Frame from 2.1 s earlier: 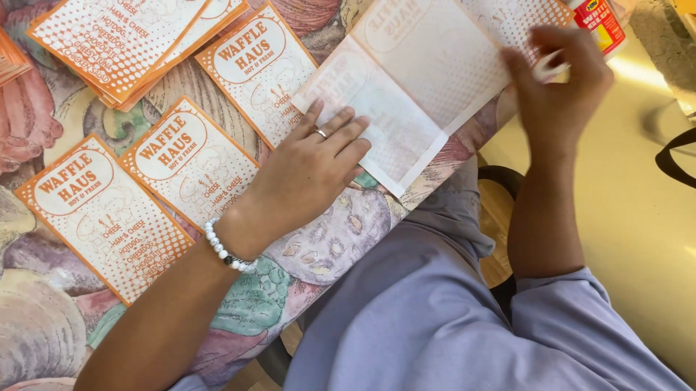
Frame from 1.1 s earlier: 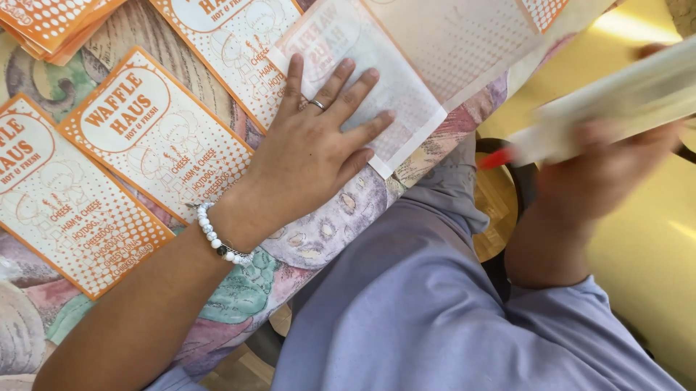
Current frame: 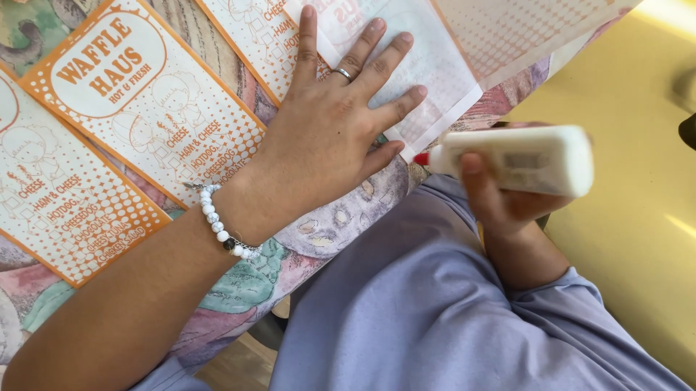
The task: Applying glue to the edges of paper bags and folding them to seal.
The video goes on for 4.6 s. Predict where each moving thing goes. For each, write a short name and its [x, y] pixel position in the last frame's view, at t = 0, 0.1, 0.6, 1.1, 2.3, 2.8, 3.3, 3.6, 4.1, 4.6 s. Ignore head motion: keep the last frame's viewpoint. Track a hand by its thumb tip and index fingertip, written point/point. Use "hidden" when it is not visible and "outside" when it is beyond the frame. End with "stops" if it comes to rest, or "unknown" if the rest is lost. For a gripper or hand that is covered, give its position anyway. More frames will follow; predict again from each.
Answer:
orange and white Waffle Haus paper bag: [446, 43] [445, 44] [447, 45] [446, 45] [446, 42] [444, 18] [468, 13] [477, 9] outside [374, 25]
white glue bottle with red nozzle: [511, 160] [508, 154] [538, 140] [560, 115] [571, 103] [579, 90] [614, 103] [624, 98] [619, 106] [540, 113]
left hand: [404, 148]/[423, 94] [404, 148]/[422, 94] [404, 148]/[422, 96] [403, 148]/[423, 94] [404, 148]/[425, 94] [402, 146]/[424, 94] [402, 124]/[401, 72] [354, 101]/[383, 62] [355, 118]/[393, 87] [392, 140]/[406, 93]
right hand: [479, 146]/[540, 127] [475, 142]/[546, 128] [502, 134]/[597, 152] [521, 106]/[597, 116] [537, 91]/[613, 101] [547, 78]/[576, 98] [594, 86]/[622, 96] [608, 84]/[619, 101] [598, 91]/[623, 99] [515, 109]/[535, 102]

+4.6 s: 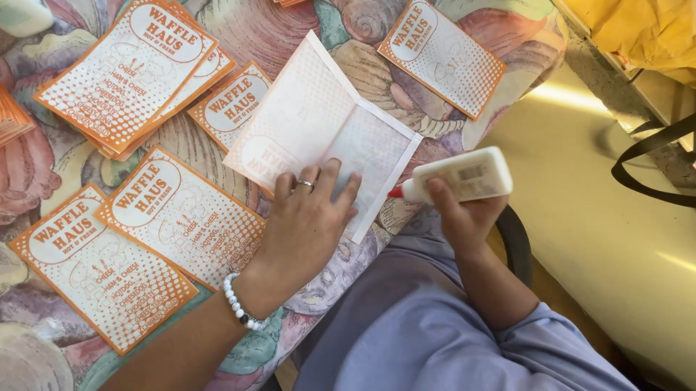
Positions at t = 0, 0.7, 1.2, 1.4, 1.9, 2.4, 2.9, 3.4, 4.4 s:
orange and white Waffle Haus paper bag: [326, 141] [324, 153] [326, 154] [327, 155] [331, 152] [329, 152] [329, 150] [331, 150] [334, 144]
white glue bottle with red nozzle: [457, 178] [428, 223] [415, 235] [442, 198] [467, 165] [484, 147] [485, 143] [480, 152] [538, 108]
left hand: [351, 210]/[356, 178] [352, 231]/[350, 185] [353, 232]/[351, 184] [352, 231]/[352, 183] [351, 231]/[354, 182] [352, 233]/[354, 183] [352, 230]/[354, 181] [353, 231]/[356, 184] [356, 219]/[358, 181]
right hand: [437, 178]/[453, 172] [406, 230]/[443, 202] [392, 234]/[427, 207] [423, 192]/[455, 180] [450, 161]/[497, 159] [465, 142]/[505, 142] [468, 139]/[504, 137] [465, 143]/[484, 148] [527, 103]/[535, 115]

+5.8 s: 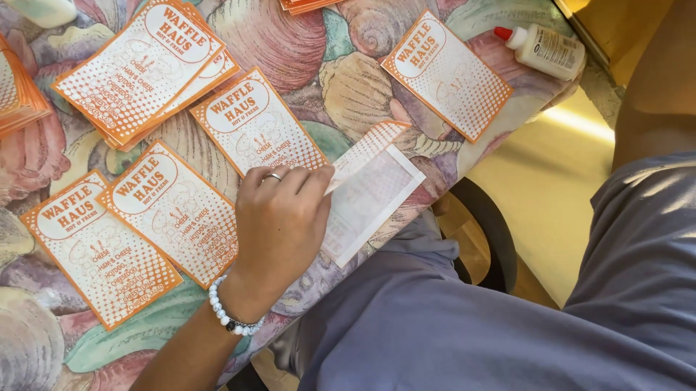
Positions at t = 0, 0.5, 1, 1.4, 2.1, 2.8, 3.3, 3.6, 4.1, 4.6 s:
orange and white Waffle Haus paper bag: [364, 195] [367, 196] [363, 202] [370, 203] [412, 196] [404, 220] [410, 207] [401, 212] [377, 170] [378, 169]
left hand: [327, 191]/[333, 172] [351, 179]/[333, 153] [357, 187]/[352, 148] [378, 189]/[378, 161] [381, 178]/[367, 168] [357, 183]/[356, 172] [355, 174]/[347, 166] [351, 180]/[343, 178] [333, 144]/[328, 143] [345, 178]/[346, 172]

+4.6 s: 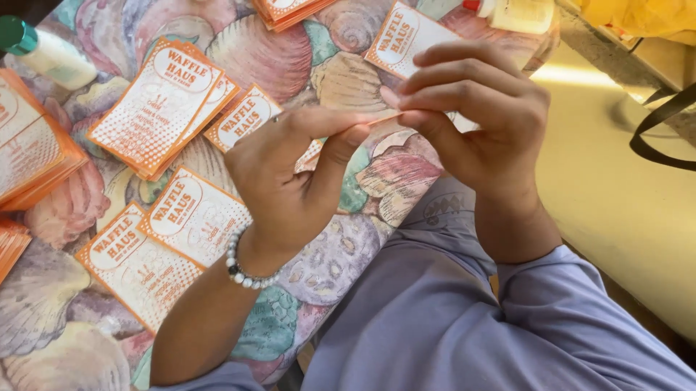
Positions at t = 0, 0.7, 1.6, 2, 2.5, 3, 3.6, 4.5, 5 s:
orange and white Waffle Haus paper bag: [383, 117] [380, 160] [417, 95] [421, 99] [424, 110] [427, 113] [410, 174] [383, 184] [379, 185]
left hand: [356, 127]/[356, 124] [401, 171]/[369, 95] [322, 85]/[309, 83] [321, 84]/[320, 88] [324, 92]/[320, 89] [324, 96]/[320, 92] [350, 174]/[321, 152] [383, 286]/[361, 211] [383, 281]/[359, 212]
right hand: [400, 110]/[406, 113] [400, 147]/[412, 143] [497, 85]/outside [518, 54]/outside [533, 66]/outside [538, 68]/[578, 3] [426, 102]/[434, 92] [405, 159]/[384, 128] [412, 144]/[392, 122]

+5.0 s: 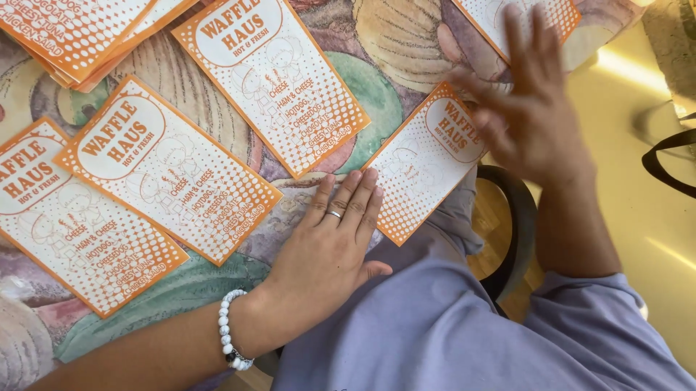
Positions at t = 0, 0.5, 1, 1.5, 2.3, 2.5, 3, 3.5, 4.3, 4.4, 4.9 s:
orange and white Waffle Haus paper bag: [422, 165] [424, 170] [501, 75] [523, 15] outside stops
white glue bottle with red nozzle: outside outside outside outside outside outside outside outside [578, 81] [571, 92] [541, 143]
orange and white Waffle Haus paper bag: [274, 81] [274, 81] [274, 81] [276, 78] [382, 92] [392, 96] [419, 64] [415, 93] [398, 101] [394, 96] [387, 98]
left hand: [391, 272]/[380, 187] [408, 279]/[384, 198] [414, 252]/[390, 178] [345, 149]/[317, 137] [386, 129]/[387, 132] [386, 129]/[382, 133] [392, 133]/[392, 76] [371, 160]/[388, 108] [366, 171]/[390, 133] [362, 169]/[389, 138] [377, 197]/[398, 144]
right hand: [470, 118]/[444, 78] [500, 159]/[517, 119] [537, 104]/[596, 18] [527, 10]/outside [462, 101]/[426, 68] [432, 107]/[432, 52] [481, 70]/outside [614, 19]/outside unknown

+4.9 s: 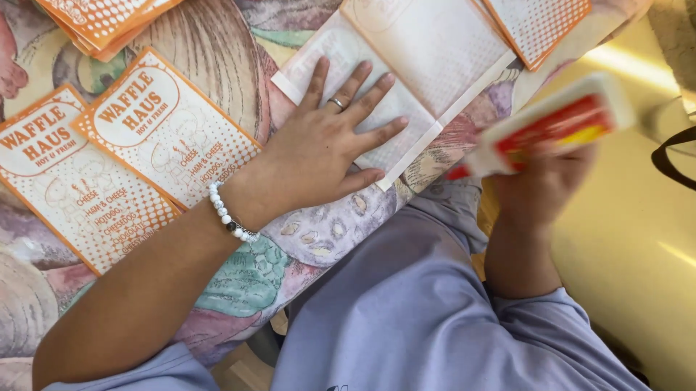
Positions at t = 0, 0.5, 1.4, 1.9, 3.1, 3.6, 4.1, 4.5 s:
white glue bottle with red nozzle: [549, 125] [489, 144] [499, 155] [466, 181] [503, 150] [513, 142] [507, 146] [508, 154]
orange and white Waffle Haus paper bag: [397, 71] [395, 76] [411, 99] [409, 105] [409, 113] [418, 108] [414, 104] [412, 104]
left hand: [385, 174]/[406, 121] [387, 177]/[407, 121] [390, 185]/[411, 135] stops
right hand: [504, 134]/[550, 126] [451, 144]/[469, 130] [474, 148]/[491, 145] [438, 175]/[454, 159] [483, 138]/[503, 138] [490, 134]/[504, 139] [491, 137]/[505, 131] [489, 144]/[502, 142]

